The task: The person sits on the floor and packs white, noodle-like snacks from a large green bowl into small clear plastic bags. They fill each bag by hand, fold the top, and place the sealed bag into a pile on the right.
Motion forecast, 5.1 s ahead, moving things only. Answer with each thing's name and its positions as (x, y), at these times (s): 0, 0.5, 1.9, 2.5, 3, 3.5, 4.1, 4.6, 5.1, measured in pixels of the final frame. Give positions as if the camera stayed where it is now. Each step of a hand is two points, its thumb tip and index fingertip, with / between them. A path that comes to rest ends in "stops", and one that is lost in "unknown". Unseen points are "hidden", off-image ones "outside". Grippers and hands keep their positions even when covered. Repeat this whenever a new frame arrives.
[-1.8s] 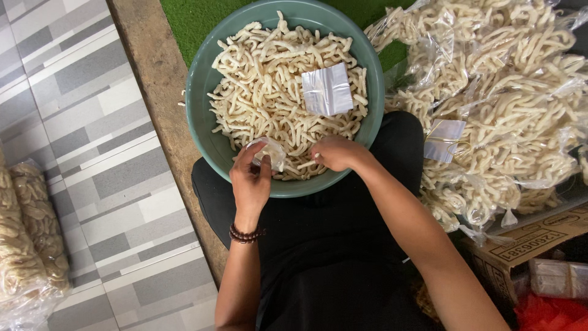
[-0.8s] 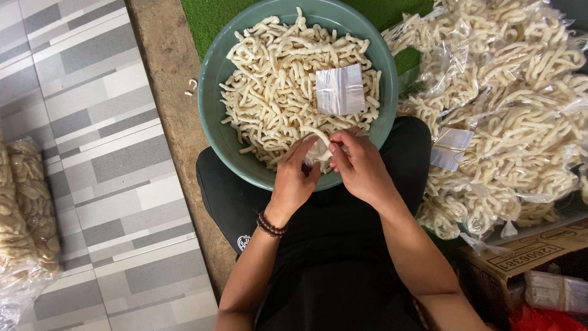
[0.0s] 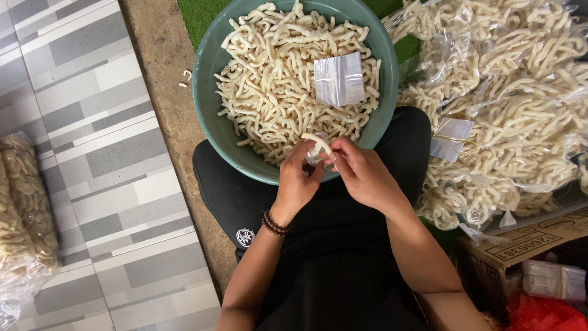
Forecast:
small clear plastic bag: (315, 154) (314, 158) (314, 141) (321, 147) (289, 143) (265, 144) (274, 145) (300, 145) (318, 145)
handful of white noodle snacks: (318, 143) (313, 152) (338, 119) (323, 145) hidden hidden hidden hidden hidden
handful of white noodle snacks: hidden hidden hidden hidden hidden (318, 155) (338, 121) (305, 144) hidden
left hand: (322, 161)/(317, 138) (322, 166)/(323, 144) (310, 146)/(320, 126) (319, 154)/(331, 129) (273, 136)/(280, 125) (256, 147)/(264, 131) (266, 147)/(272, 129) (295, 152)/(296, 121) (312, 150)/(326, 129)
right hand: (332, 154)/(333, 154) (328, 159)/(327, 154) (339, 128)/(334, 127) (324, 146)/(323, 143) (330, 143)/(329, 138) (327, 162)/(325, 159) (343, 109)/(339, 115) (310, 149)/(312, 150) (315, 143)/(322, 145)

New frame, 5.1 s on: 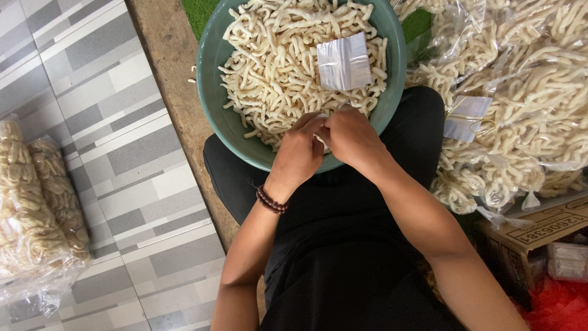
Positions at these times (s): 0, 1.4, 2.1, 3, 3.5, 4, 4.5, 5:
small clear plastic bag: (322, 134) (305, 139) (318, 156) (331, 167) (337, 171) (340, 162) (351, 178) (349, 188)
left hand: (314, 139)/(328, 117) (281, 91)/(294, 89) (318, 132)/(317, 124) (325, 127)/(323, 120) (340, 148)/(349, 142) (334, 152)/(339, 148) (342, 156)/(352, 156) (332, 152)/(342, 144)
right hand: (319, 132)/(327, 134) (319, 164)/(315, 155) (320, 173)/(316, 162) (315, 149)/(315, 99) (331, 107)/(329, 107) (323, 129)/(322, 131) (341, 124)/(335, 132) (327, 134)/(322, 139)

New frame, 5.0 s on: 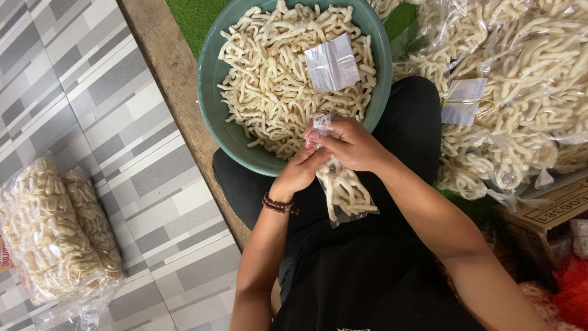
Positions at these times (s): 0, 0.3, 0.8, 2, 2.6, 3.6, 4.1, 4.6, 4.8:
small clear plastic bag: (343, 186) (335, 193) (323, 191) (351, 170) (359, 238) (306, 150) (348, 165) (348, 162) (362, 157)
left hand: (325, 152)/(334, 143) (335, 157)/(343, 170) (342, 169)/(335, 177) (339, 184)/(342, 176) (342, 240)/(339, 242) (350, 174)/(357, 163) (342, 197)/(328, 149) (356, 200)/(341, 205) (351, 208)/(340, 209)
right hand: (311, 135)/(308, 141) (362, 86)/(364, 113) (337, 147)/(333, 144) (338, 192)/(341, 170) (382, 245)/(398, 240) (372, 153)/(361, 166) (339, 193)/(353, 209) (343, 190)/(339, 201) (347, 182)/(344, 191)

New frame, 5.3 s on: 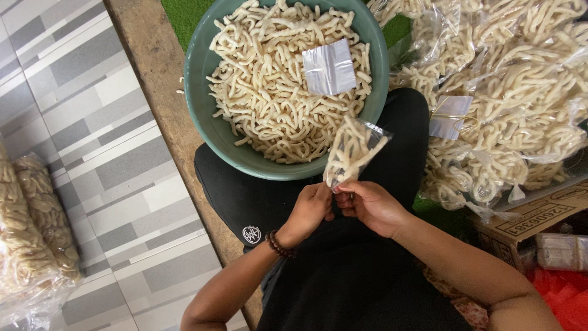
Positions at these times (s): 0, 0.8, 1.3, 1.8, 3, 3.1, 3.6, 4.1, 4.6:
small clear plastic bag: (351, 154) (329, 139) (322, 147) (320, 152) (314, 181) (319, 190) (327, 222) (326, 222) (322, 219)
left hand: (329, 181)/(330, 200) (320, 169)/(326, 190) (309, 187)/(314, 177) (314, 191)/(318, 181) (344, 217)/(343, 211) (342, 219)/(345, 211) (342, 226)/(338, 220) (344, 227)/(337, 219) (339, 220)/(332, 218)
right hand: (346, 184)/(340, 195) (330, 180)/(326, 179) (328, 172)/(320, 177) (324, 187)/(318, 183) (348, 214)/(343, 208) (354, 215)/(348, 208) (355, 216)/(346, 217) (349, 223)/(344, 219) (346, 217)/(341, 215)

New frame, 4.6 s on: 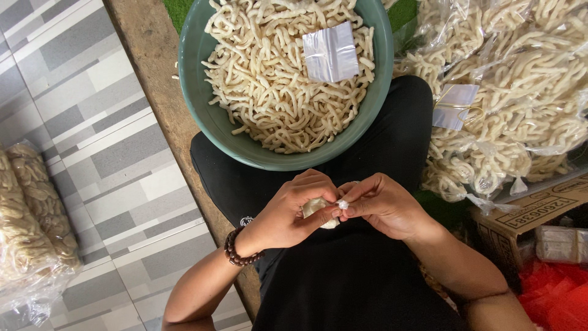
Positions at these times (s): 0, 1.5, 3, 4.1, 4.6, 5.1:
small clear plastic bag: (322, 211) (334, 184) (582, 101) hidden hidden hidden
small clear plastic bag: hidden hidden hidden (412, 119) (330, 192) (315, 194)
left hand: (340, 214)/(333, 211) (341, 188)/(336, 185) (309, 146)/(302, 143) (358, 162)/(317, 107) (351, 173)/(347, 166) (339, 167)/(349, 156)
right hand: (348, 209)/(342, 207) (372, 191)/(379, 188) (538, 115)/outside (430, 123)/(443, 108) (367, 180)/(359, 161) (357, 179)/(354, 178)

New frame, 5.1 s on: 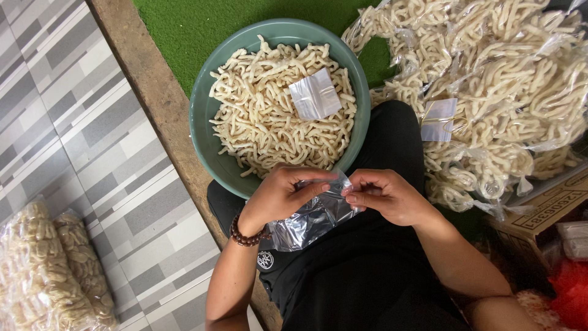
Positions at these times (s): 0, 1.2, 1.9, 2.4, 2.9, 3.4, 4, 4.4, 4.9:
small clear plastic bag: (311, 216) (303, 211) (296, 204) (320, 217) (250, 197) (240, 200) (248, 182) (244, 159) (280, 144)
handful of white noodle snacks: hidden hidden hidden hidden hidden hidden (312, 168) (302, 155) (311, 131)
flat stack of empty plastic bags: (314, 95) (314, 95) (314, 95) (314, 95) (314, 95) (314, 95) (317, 121) (293, 123) (296, 137)
left hand: (326, 189)/(334, 178) (328, 189)/(324, 187) (327, 230)/(321, 227) (317, 234)/(316, 239) (240, 212)/(240, 206) (234, 217)/(227, 207) (242, 192)/(240, 183) (237, 170)/(237, 157) (282, 157)/(274, 143)
right hand: (349, 199)/(347, 198) (336, 186)/(332, 197) (317, 236)/(336, 233) (332, 205)/(336, 207) (334, 157)/(330, 141) (311, 165)/(304, 146) (323, 172)/(313, 160) (294, 159)/(296, 156) (318, 121)/(307, 124)

